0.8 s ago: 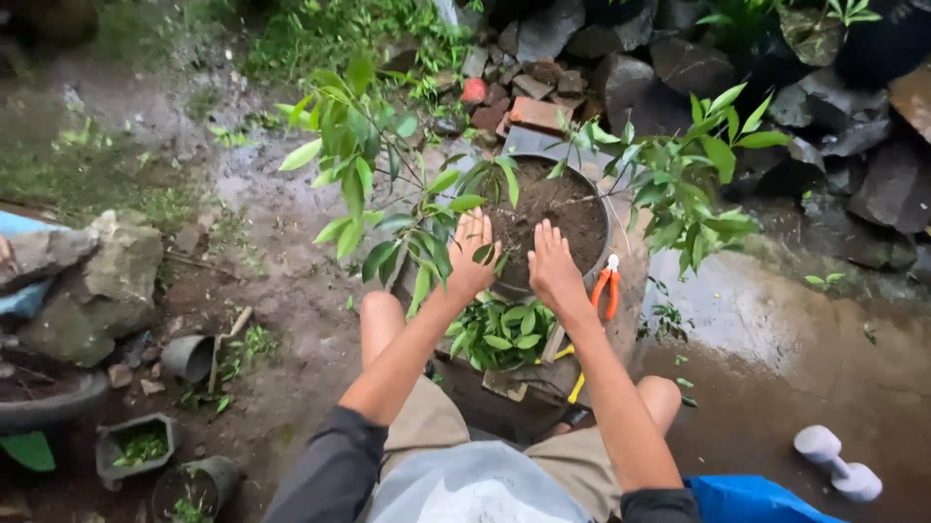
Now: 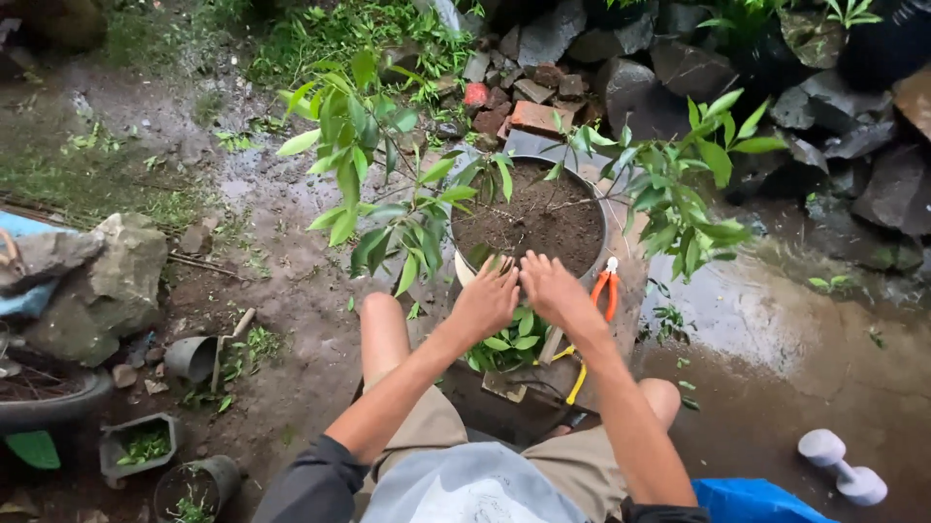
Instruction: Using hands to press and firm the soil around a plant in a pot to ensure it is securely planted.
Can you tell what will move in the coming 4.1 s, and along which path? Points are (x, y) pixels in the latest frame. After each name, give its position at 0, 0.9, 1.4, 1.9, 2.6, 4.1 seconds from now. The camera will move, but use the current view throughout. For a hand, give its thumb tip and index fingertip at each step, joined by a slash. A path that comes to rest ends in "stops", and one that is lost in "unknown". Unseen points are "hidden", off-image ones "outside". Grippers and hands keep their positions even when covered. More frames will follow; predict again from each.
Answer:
left hand: (524, 291)/(519, 275) (530, 301)/(533, 282) (497, 286)/(500, 273) (474, 273)/(479, 263) (426, 226)/(435, 211) (458, 208)/(447, 192)
right hand: (524, 279)/(527, 262) (556, 280)/(562, 282) (530, 280)/(537, 282) (503, 283)/(505, 276) (466, 274)/(474, 261) (485, 299)/(495, 270)

